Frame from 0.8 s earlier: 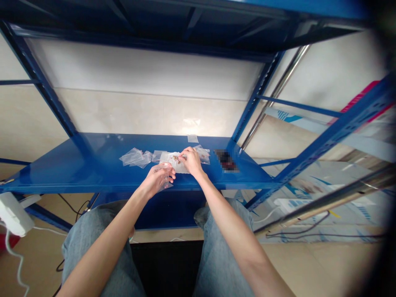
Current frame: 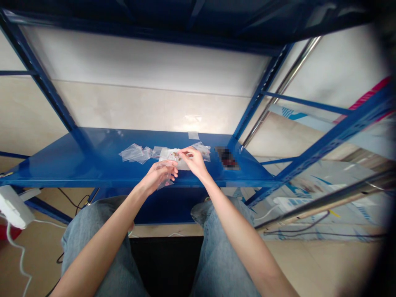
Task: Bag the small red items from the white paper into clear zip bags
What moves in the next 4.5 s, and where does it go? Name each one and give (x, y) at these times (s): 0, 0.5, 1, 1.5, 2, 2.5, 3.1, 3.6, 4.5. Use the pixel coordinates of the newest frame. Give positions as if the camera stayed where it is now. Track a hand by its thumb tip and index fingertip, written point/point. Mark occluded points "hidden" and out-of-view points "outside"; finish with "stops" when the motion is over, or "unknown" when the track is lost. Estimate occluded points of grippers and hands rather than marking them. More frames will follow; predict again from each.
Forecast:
clear zip bag: (164, 175) (165, 175) (166, 178) (173, 172) (176, 162) (173, 167) (177, 171) (176, 174) (176, 175)
left hand: (175, 168)/(177, 166) (174, 166)/(175, 165) (181, 174)/(180, 175) (185, 180)/(186, 171) (184, 174)/(179, 165) (171, 159)/(171, 160) (170, 159)/(170, 163) (175, 162)/(174, 168) (176, 162)/(175, 171)
right hand: (180, 153)/(177, 155) (180, 159)/(178, 159) (172, 161)/(171, 162) (179, 162)/(179, 164) (182, 156)/(182, 157) (178, 163)/(179, 165) stops

